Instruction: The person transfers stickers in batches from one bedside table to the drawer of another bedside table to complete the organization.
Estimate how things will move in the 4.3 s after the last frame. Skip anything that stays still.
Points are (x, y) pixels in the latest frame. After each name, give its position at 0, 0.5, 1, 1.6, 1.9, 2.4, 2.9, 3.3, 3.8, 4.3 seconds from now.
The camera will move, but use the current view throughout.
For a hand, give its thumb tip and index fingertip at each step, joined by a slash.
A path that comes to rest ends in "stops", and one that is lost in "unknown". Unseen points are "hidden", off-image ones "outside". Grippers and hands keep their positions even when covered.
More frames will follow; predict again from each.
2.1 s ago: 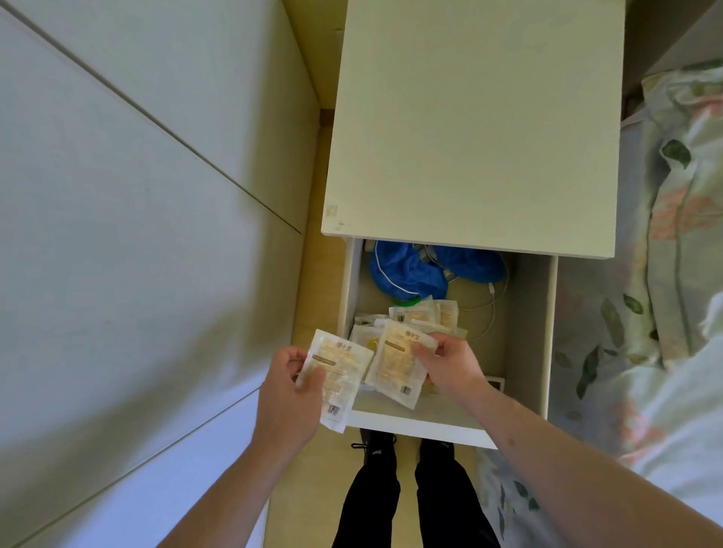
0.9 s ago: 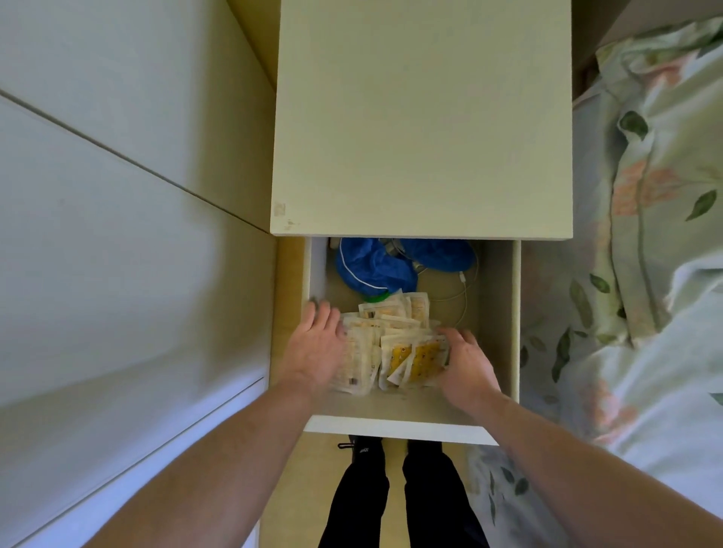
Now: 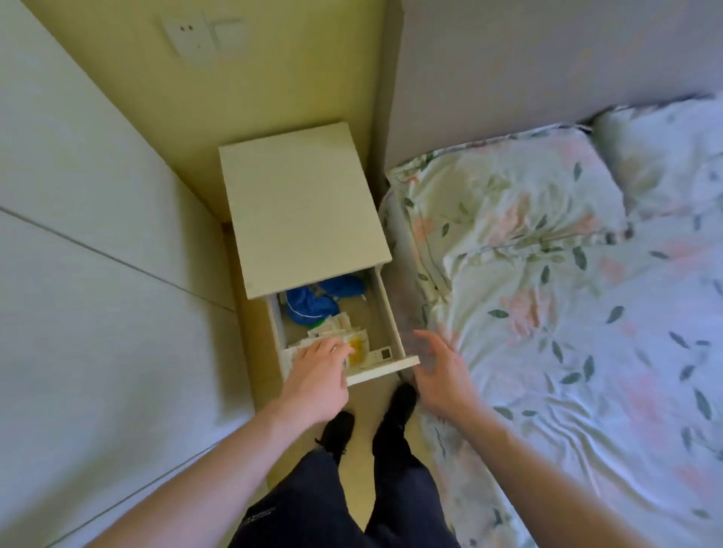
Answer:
left hand: (345, 369)/(357, 342) outside unknown
right hand: (422, 368)/(414, 332) outside unknown

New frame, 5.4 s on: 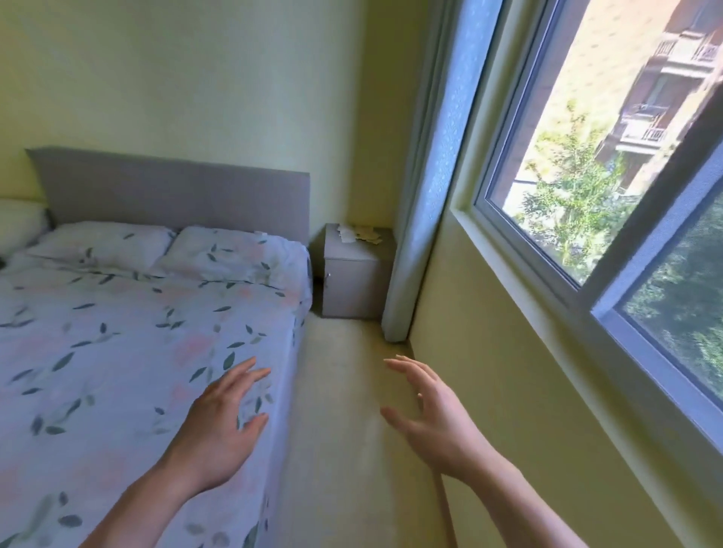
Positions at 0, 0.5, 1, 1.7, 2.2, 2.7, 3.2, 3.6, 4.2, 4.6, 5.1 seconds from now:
left hand: (263, 416)/(268, 374) (341, 273)/(346, 252) (349, 219)/(349, 206) (349, 190)/(349, 184) (349, 200)/(347, 198) (348, 229)/(342, 228) (346, 239)/(344, 236) (353, 238)/(343, 233) (350, 222)/(348, 222) (353, 225)/(349, 225) (342, 230)/(337, 226)
right hand: (384, 412)/(386, 364) (390, 284)/(391, 263) (386, 217)/(384, 206) (379, 192)/(379, 187) (374, 203)/(371, 203) (364, 223)/(365, 221) (365, 233)/(365, 231) (362, 228)/(368, 224) (366, 229)/(368, 229) (369, 232)/(371, 233) (360, 233)/(360, 233)

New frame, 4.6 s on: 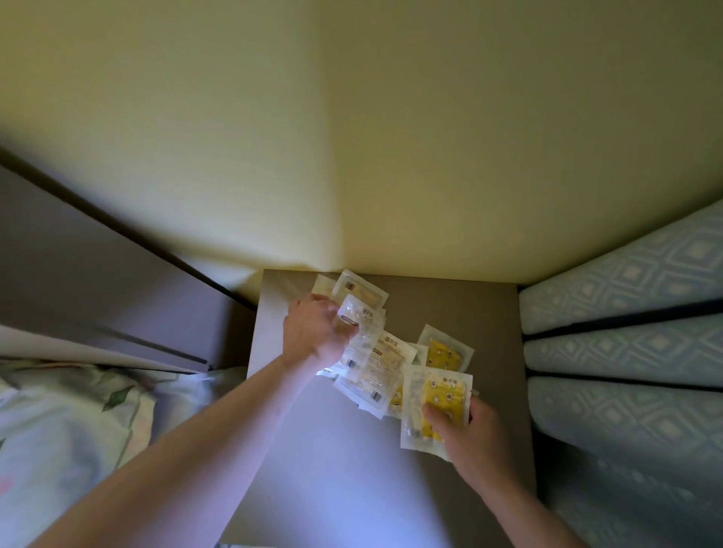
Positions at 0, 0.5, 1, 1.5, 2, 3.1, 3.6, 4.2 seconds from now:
bunch of white sticker packets: (355, 336) (310, 379) (308, 427) (323, 416) (262, 545) hidden hidden hidden
bunch of yellow sticker packets: (436, 409) (376, 388) (383, 432) (391, 451) (409, 531) hidden hidden hidden
left hand: (359, 321)/(338, 330) (302, 381)/(271, 392) (300, 426)/(296, 415) (317, 411)/(304, 414) outside unknown
right hand: (424, 407)/(429, 400) (382, 393)/(383, 383) (386, 434)/(393, 418) (394, 452)/(397, 444) outside/(411, 546) unknown

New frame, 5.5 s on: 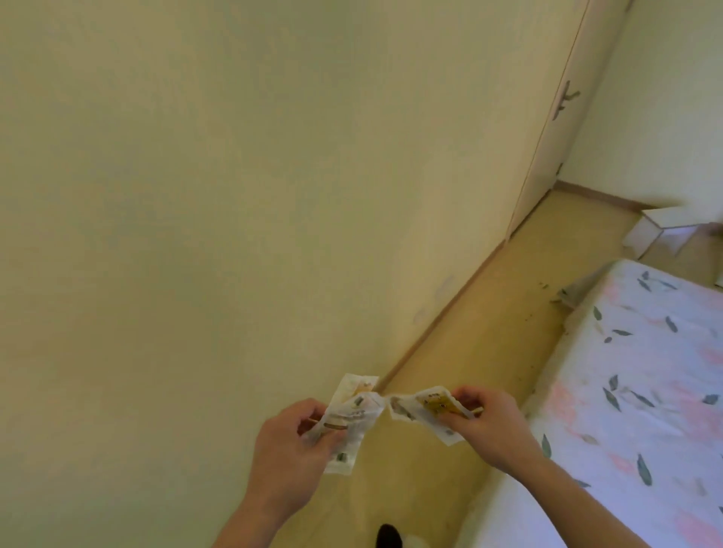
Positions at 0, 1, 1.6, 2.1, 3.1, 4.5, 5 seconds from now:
bunch of white sticker packets: (349, 421) (525, 168) (587, 113) (653, 84) outside outside outside
bunch of yellow sticker packets: (432, 411) (577, 209) (642, 128) (702, 110) outside outside outside
left hand: (347, 439)/(344, 432) (520, 172)/(523, 164) (584, 115)/(585, 110) (649, 87)/(652, 81) outside outside outside
right hand: (435, 411)/(441, 413) (582, 214)/(585, 210) (647, 129)/(649, 127) (703, 112)/(707, 109) outside outside outside

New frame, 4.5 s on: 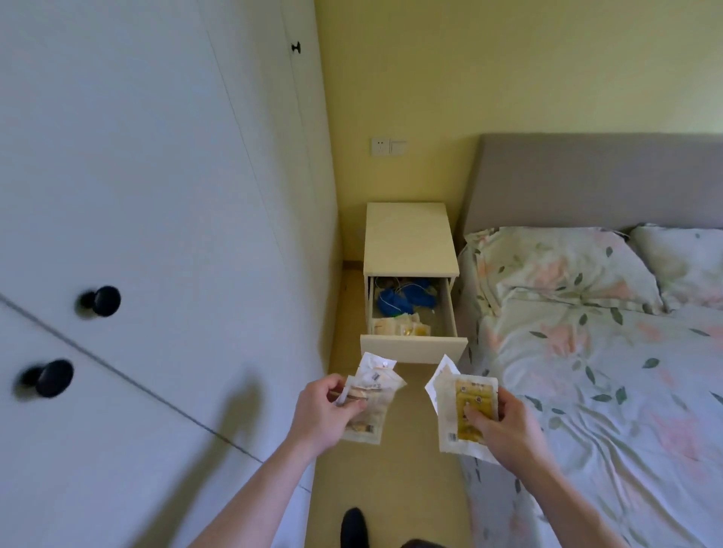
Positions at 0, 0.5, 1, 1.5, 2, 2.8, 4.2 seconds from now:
bunch of white sticker packets: (368, 399) (383, 301) (383, 272) (376, 292) (383, 300) (383, 301) (389, 319)
bunch of yellow sticker packets: (465, 411) (470, 310) (442, 279) (422, 314) (427, 319) (414, 322) (421, 310)
left hand: (367, 402)/(361, 396) (385, 299)/(381, 294) (383, 270)/(382, 266) (373, 290)/(372, 288) (381, 297)/(379, 294) (380, 298)/(379, 295) (385, 319)/(386, 309)
right hand: (465, 409)/(467, 399) (469, 315)/(472, 308) (446, 284)/(445, 283) (426, 317)/(429, 317) (430, 322)/(434, 323) (423, 329)/(422, 323) (430, 311)/(428, 310)

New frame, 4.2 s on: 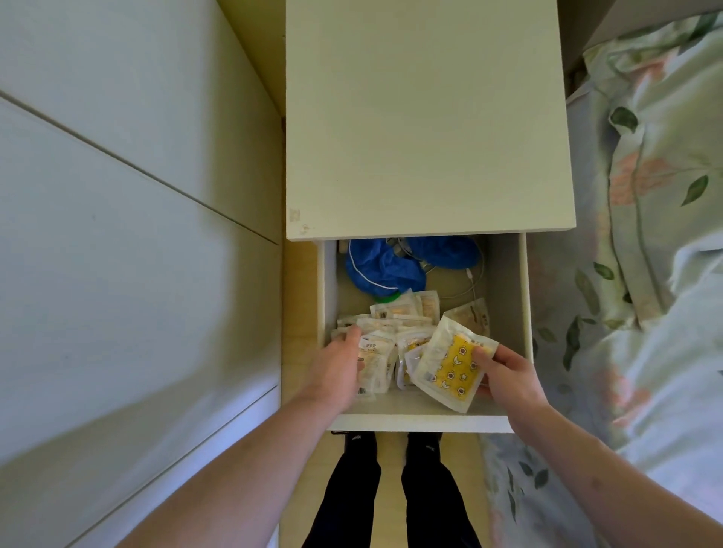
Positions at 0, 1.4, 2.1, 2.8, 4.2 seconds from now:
bunch of white sticker packets: (368, 359) (361, 330) hidden hidden hidden
bunch of yellow sticker packets: (454, 364) (360, 354) outside hidden hidden
left hand: (359, 362)/(361, 326) (311, 361)/(334, 328) outside unknown
right hand: (475, 349)/(469, 346) (370, 355)/(375, 344) unknown

